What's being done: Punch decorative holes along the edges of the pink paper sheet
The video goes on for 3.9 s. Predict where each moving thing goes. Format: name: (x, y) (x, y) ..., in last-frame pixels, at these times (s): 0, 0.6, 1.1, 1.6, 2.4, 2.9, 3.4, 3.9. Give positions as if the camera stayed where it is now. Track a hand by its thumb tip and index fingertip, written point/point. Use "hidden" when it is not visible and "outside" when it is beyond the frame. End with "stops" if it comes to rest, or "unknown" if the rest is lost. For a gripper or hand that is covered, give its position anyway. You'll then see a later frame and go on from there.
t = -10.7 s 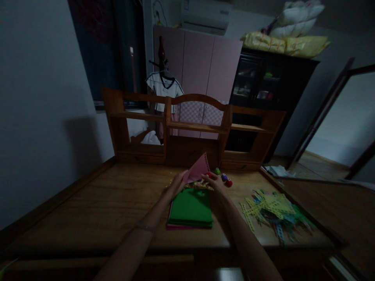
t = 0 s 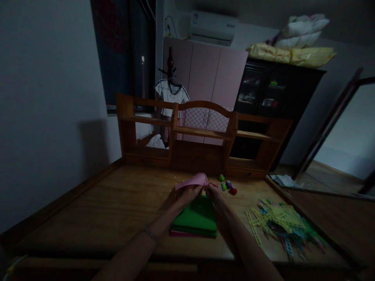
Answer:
pink paper sheet: (193, 181) (195, 178) (195, 177) (195, 178) (200, 179) (202, 179) (197, 167) (204, 173)
left hand: (203, 185)/(203, 184) (204, 184)/(205, 181) (202, 183)/(204, 180) (203, 181)/(203, 182) (205, 186)/(204, 184) (204, 184)/(204, 185) (190, 173)/(191, 180) (200, 182)/(196, 188)
right hand: (207, 186)/(207, 190) (209, 182)/(208, 187) (209, 181)/(206, 185) (206, 183)/(204, 188) (208, 180)/(209, 186) (209, 181)/(210, 187) (208, 182)/(209, 187) (222, 178)/(220, 178)

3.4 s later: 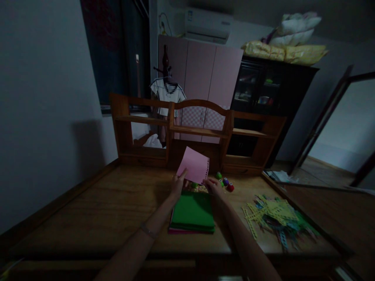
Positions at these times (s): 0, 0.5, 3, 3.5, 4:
pink paper sheet: (193, 165) (201, 171) hidden (174, 162) (176, 164)
left hand: (187, 172)/(188, 178) (196, 180)/(193, 186) unknown
right hand: (205, 179)/(206, 185) (218, 176)/(216, 176) unknown

